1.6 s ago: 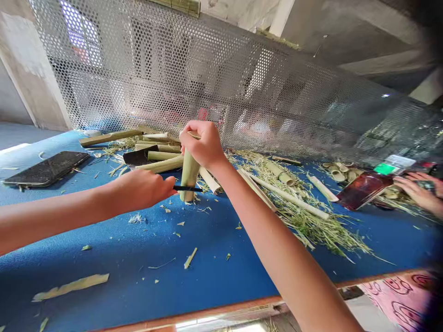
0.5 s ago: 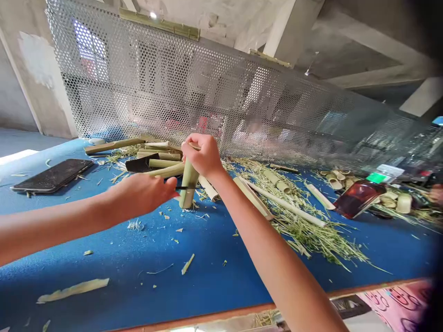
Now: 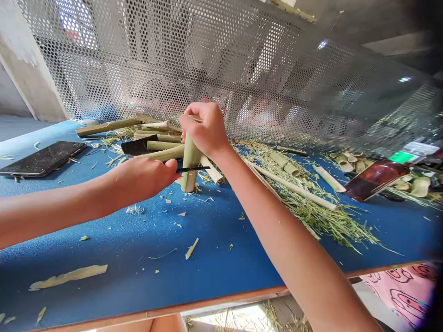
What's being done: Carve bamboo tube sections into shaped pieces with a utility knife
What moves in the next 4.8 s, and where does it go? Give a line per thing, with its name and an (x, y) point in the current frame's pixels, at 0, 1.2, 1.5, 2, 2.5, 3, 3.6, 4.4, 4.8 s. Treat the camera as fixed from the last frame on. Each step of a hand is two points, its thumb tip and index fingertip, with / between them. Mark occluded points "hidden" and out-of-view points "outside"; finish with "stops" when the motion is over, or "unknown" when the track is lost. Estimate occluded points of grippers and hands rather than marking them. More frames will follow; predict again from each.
short green bamboo tube: (192, 157) (192, 155) (191, 154) (222, 193) (199, 156) (196, 161) (184, 163) (196, 163) (205, 164)
yellow utility knife with black blade: (180, 170) (177, 168) (173, 185) (154, 188) (170, 162) (177, 164) (177, 162) (177, 161) (190, 142)
left hand: (177, 173)/(165, 175) (175, 176)/(160, 172) (173, 187)/(160, 183) (137, 192)/(148, 188) (172, 165)/(155, 170) (175, 168)/(161, 157) unknown
right hand: (181, 115)/(185, 126) (185, 116)/(189, 126) (182, 115)/(188, 126) (238, 214)/(252, 207) (185, 179)/(193, 174) (183, 178)/(186, 178) (179, 180)/(185, 178) (186, 174)/(188, 174) (192, 173)/(196, 173)

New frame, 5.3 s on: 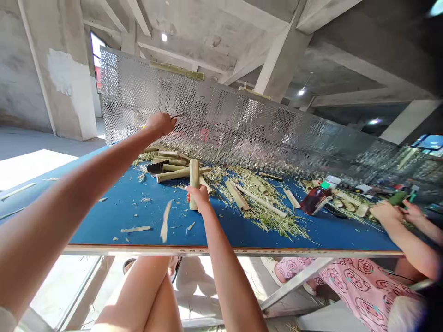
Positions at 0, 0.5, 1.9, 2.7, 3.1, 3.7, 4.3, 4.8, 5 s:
yellow utility knife with black blade: (173, 117) (183, 179) (184, 165) (183, 183) (180, 183) (181, 184) (180, 184) (182, 182) (181, 180)
left hand: (175, 124)/(166, 124) (182, 183)/(176, 179) (182, 167)/(174, 164) (183, 187)/(175, 185) (181, 187)/(172, 187) (180, 186)/(172, 186) (180, 186)/(171, 185) (181, 184)/(172, 182) (181, 183)/(172, 180)

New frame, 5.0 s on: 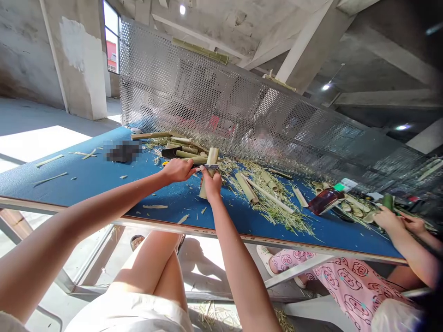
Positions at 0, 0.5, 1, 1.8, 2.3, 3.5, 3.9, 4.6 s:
short green bamboo tube: (209, 172) (201, 170) (201, 165) (198, 165) (200, 166) (201, 164) (202, 164) (204, 167)
yellow utility knife with black blade: (197, 167) (170, 142) (185, 166) (187, 167) (188, 168) (191, 165) stops
left hand: (198, 170)/(188, 167) (174, 143)/(167, 146) (186, 167)/(179, 166) (186, 169)/(180, 168) (188, 169)/(180, 168) (191, 168)/(182, 166) (192, 167)/(183, 164) (189, 165)/(182, 163)
right hand: (202, 166)/(204, 173) (190, 167)/(196, 170) (191, 165)/(197, 164) (187, 169)/(194, 165) (187, 167)/(196, 167) (190, 164)/(197, 169) (191, 161)/(197, 168) (192, 168)/(199, 167)

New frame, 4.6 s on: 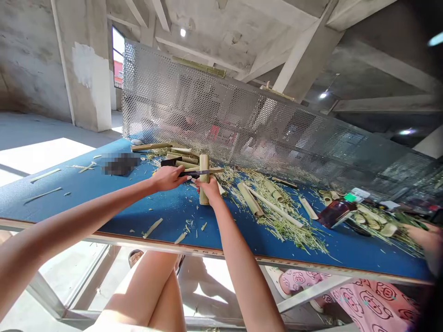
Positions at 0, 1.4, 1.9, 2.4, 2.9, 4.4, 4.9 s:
short green bamboo tube: (204, 178) (201, 175) (203, 175) (198, 181) (200, 181) (193, 182) (193, 182)
yellow utility knife with black blade: (188, 173) (187, 177) (190, 173) (175, 167) (162, 162) (177, 179) (177, 181)
right hand: (192, 179)/(199, 178) (189, 177)/(197, 178) (190, 173)/(198, 177) (186, 180)/(194, 181) (201, 191)/(200, 180) (189, 157)/(186, 157) (187, 158)/(185, 158)

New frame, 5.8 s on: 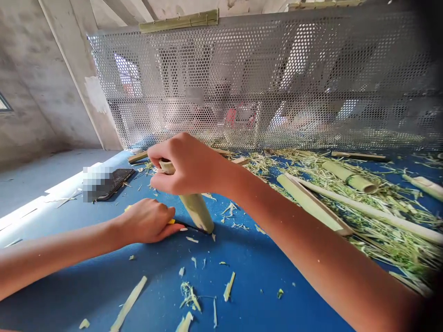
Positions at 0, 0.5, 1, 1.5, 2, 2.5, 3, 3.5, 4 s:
short green bamboo tube: (192, 200) (201, 185) (199, 188) (198, 188) (197, 185) (200, 185) (198, 185) (199, 185) (202, 183)
yellow utility knife with black blade: (177, 223) (184, 206) (185, 208) (187, 225) (178, 202) (184, 204) (184, 206) (184, 207) (189, 215)
left hand: (182, 224)/(163, 224) (187, 209)/(170, 210) (189, 213)/(171, 215) (191, 226)/(171, 226) (183, 207)/(164, 206) (189, 207)/(170, 210) (188, 210)/(171, 214) (188, 214)/(171, 216) (191, 220)/(174, 221)
right hand: (161, 176)/(166, 177) (177, 158)/(176, 163) (174, 151)/(171, 159) (172, 154)/(170, 162) (173, 152)/(177, 158) (173, 148)/(184, 156) (175, 151)/(184, 159) (172, 152)/(179, 160) (180, 150)/(185, 157)

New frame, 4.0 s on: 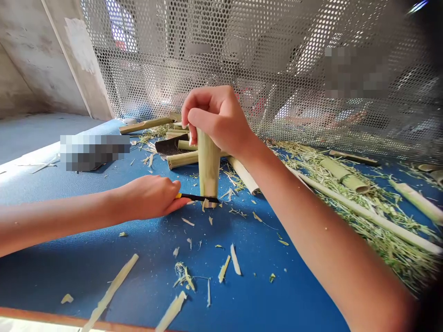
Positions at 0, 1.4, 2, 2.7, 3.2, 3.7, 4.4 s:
short green bamboo tube: (209, 161) (204, 163) (222, 159) (222, 161) (221, 159) (217, 156) (222, 159)
yellow utility knife with black blade: (184, 196) (187, 197) (199, 175) (197, 180) (193, 177) (189, 194) (191, 191)
left hand: (187, 201)/(168, 200) (190, 199)/(172, 194) (205, 180)/(181, 179) (202, 186)/(180, 186) (199, 187)/(174, 185) (194, 198)/(173, 196) (195, 191)/(174, 185)
right hand: (186, 117)/(193, 126) (179, 127)/(187, 131) (216, 110)/(216, 107) (214, 112)/(218, 113) (209, 111)/(219, 112) (198, 116)/(214, 117) (206, 119)/(215, 119)

